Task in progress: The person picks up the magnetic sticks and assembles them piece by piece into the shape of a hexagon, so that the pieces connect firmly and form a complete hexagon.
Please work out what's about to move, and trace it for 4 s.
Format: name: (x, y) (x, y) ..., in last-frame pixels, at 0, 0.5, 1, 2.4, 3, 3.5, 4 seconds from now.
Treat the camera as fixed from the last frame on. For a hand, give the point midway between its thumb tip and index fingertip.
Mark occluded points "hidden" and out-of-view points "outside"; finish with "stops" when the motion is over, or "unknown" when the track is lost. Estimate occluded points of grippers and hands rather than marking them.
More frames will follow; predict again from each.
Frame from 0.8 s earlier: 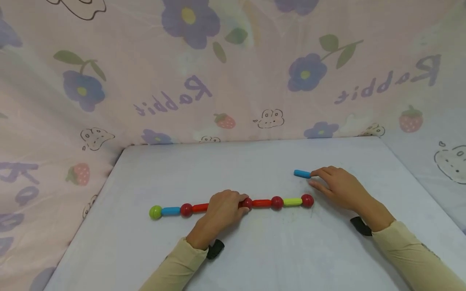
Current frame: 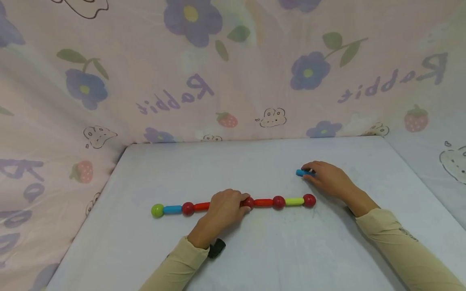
chain of magnetic sticks and balls: (234, 204) (234, 203) (234, 204) (223, 197) (223, 197) (227, 194) (234, 193)
blue magnetic stick: (304, 173) (305, 174) (305, 175) (314, 188) (312, 191) (314, 189) (320, 197)
left hand: (252, 205) (252, 205) (252, 205) (241, 197) (240, 195) (223, 196) (229, 196)
right hand: (307, 175) (308, 176) (308, 177) (318, 192) (314, 195) (317, 192) (310, 196)

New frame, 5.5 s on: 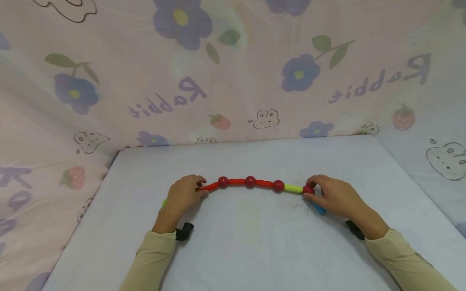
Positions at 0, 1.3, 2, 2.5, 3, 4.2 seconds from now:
chain of magnetic sticks and balls: (237, 183) (248, 177) (252, 177) (252, 175) (252, 173) (251, 181)
blue magnetic stick: (318, 207) (314, 210) (311, 210) (306, 211) (302, 209) (288, 213)
left hand: (207, 190) (214, 199) (231, 178) (233, 180) (223, 187) (232, 233)
right hand: (311, 193) (307, 195) (277, 185) (258, 177) (273, 174) (290, 216)

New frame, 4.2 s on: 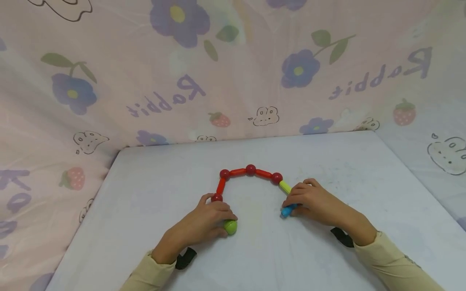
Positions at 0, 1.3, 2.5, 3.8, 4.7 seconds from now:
chain of magnetic sticks and balls: (251, 179) (249, 192) (253, 201) (251, 198) (248, 200)
blue magnetic stick: (289, 210) (267, 215) (264, 225) (254, 217) (248, 224)
left hand: (234, 231) (250, 219) (233, 210) (224, 206) (223, 202)
right hand: (291, 214) (267, 219) (277, 200) (284, 203) (279, 204)

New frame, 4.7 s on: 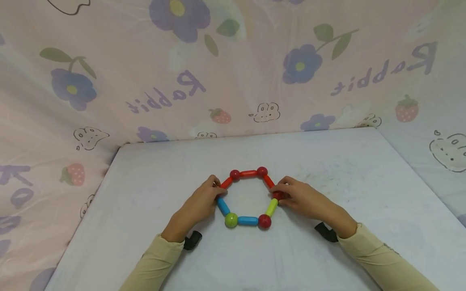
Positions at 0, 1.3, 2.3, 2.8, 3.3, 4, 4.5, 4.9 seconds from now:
blue magnetic stick: (248, 221) (248, 217) (240, 211) (232, 209) (235, 210) (231, 204) (230, 201) (228, 200)
left hand: (223, 199) (221, 197) (229, 201) (229, 203) (233, 203) (224, 200) (222, 198) (220, 197)
right hand: (279, 201) (281, 201) (277, 205) (279, 205) (281, 196) (290, 194) (295, 193) (296, 193)

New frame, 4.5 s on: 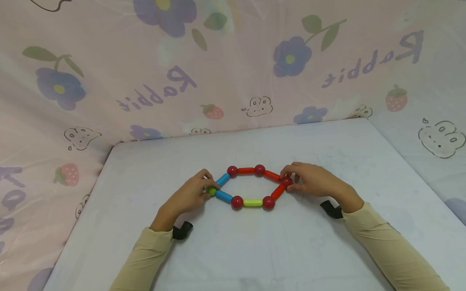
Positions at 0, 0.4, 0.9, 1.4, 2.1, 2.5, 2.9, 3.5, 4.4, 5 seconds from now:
chain of magnetic sticks and balls: (250, 187) (249, 185) (250, 186) (250, 187) (246, 191) (248, 188) (250, 186) (250, 186) (249, 186) (246, 178)
left hand: (216, 194) (214, 193) (217, 192) (222, 192) (225, 193) (223, 193) (219, 192) (221, 194) (222, 194) (219, 184)
right hand: (288, 186) (289, 185) (288, 186) (284, 187) (275, 192) (280, 190) (287, 187) (285, 183) (283, 184) (279, 175)

